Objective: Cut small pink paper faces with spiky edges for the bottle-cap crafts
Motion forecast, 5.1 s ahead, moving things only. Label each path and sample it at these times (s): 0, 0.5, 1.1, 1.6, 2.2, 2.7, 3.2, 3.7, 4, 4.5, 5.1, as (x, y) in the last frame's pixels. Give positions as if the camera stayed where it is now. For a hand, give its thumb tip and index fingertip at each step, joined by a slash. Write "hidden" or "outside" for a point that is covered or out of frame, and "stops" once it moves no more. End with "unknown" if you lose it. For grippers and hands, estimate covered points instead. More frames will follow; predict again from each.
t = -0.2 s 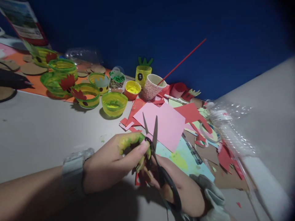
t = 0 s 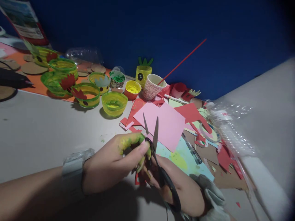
small pink paper piece with drawn eyes: (147, 141) (146, 141) (147, 139) (145, 139) (140, 143) (138, 142) (138, 142) (137, 142) (136, 142) stops
left hand: (151, 142)/(145, 161) (153, 145)/(147, 163) (152, 143)/(145, 160) (149, 141)/(143, 157) (145, 142)/(138, 157) (145, 140)/(137, 156) (145, 140)/(137, 156) (144, 139)/(136, 155) (144, 139)/(135, 155) (144, 139)/(136, 154) (142, 136)/(135, 153)
right hand: (147, 198)/(150, 182) (163, 194)/(147, 179) (161, 190)/(148, 179) (157, 189)/(152, 181) (157, 192)/(149, 182) (155, 192)/(148, 181) (154, 192)/(144, 184) (154, 190)/(146, 182) (153, 188)/(149, 181) (152, 187)/(149, 180) (152, 185)/(150, 180)

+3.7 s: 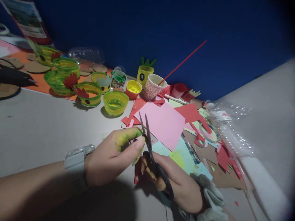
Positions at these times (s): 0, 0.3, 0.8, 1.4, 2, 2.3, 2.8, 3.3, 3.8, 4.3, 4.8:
right hand: (155, 185)/(147, 179) (153, 183)/(149, 178) (153, 182)/(150, 177) (153, 181)/(150, 177) (154, 184)/(150, 177) (152, 184)/(150, 179) (153, 184)/(148, 180) (155, 181)/(150, 177) (153, 186)/(146, 178) (145, 180)/(147, 176) (155, 182)/(146, 179)

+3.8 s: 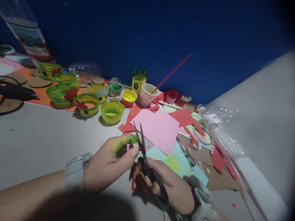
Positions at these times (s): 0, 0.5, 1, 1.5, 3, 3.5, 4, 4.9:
right hand: (146, 189)/(142, 183) (139, 184)/(143, 181) (147, 185)/(142, 184) (142, 184)/(140, 182) (152, 187)/(137, 183) (146, 181)/(139, 183) (143, 176)/(138, 179) (145, 179)/(141, 181)

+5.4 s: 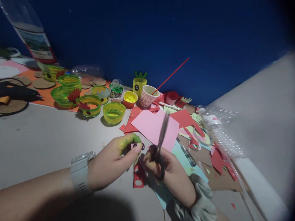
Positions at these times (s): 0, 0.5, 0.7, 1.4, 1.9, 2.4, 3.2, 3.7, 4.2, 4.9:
black-handled scissors: (159, 148) (164, 144) (167, 143) (149, 155) (148, 157) (147, 155) stops
small pink paper piece with drawn eyes: (137, 146) (141, 154) (143, 153) (137, 139) (137, 140) (137, 140) (136, 139) (136, 138) (135, 137) (134, 136)
left hand: (141, 144)/(138, 155) (144, 154)/(139, 161) (145, 156)/(139, 164) (140, 139)/(138, 153) (141, 140)/(137, 155) (142, 139)/(137, 153) (140, 139)/(137, 152) (140, 139)/(138, 151) (139, 139)/(137, 150) (137, 136)/(133, 151)
right hand: (143, 161)/(146, 160) (144, 156)/(149, 156) (148, 151)/(151, 157) (147, 174)/(146, 177) (147, 175)/(147, 178) (150, 176)/(144, 179) (148, 176)/(142, 179) (149, 176)/(142, 179) (145, 174)/(143, 179) (147, 178)/(144, 181)

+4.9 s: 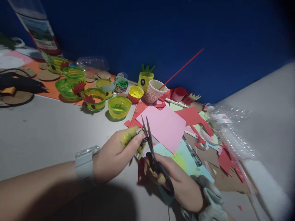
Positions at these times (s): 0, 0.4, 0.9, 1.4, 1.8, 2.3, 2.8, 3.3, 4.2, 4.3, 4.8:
small pink paper piece with drawn eyes: (141, 132) (140, 132) (140, 131) (140, 131) (142, 131) (142, 130) (143, 130) (147, 128) (152, 129) stops

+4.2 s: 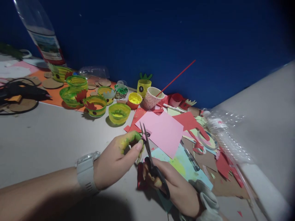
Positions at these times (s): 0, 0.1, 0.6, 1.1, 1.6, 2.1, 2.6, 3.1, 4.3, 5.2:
left hand: (142, 141)/(139, 151) (142, 141)/(139, 152) (142, 139)/(141, 149) (141, 138)/(143, 146) (141, 138)/(143, 145) (141, 138)/(139, 149) (142, 139)/(138, 150) (141, 138)/(138, 148) (141, 137)/(141, 144) (141, 139)/(139, 147)

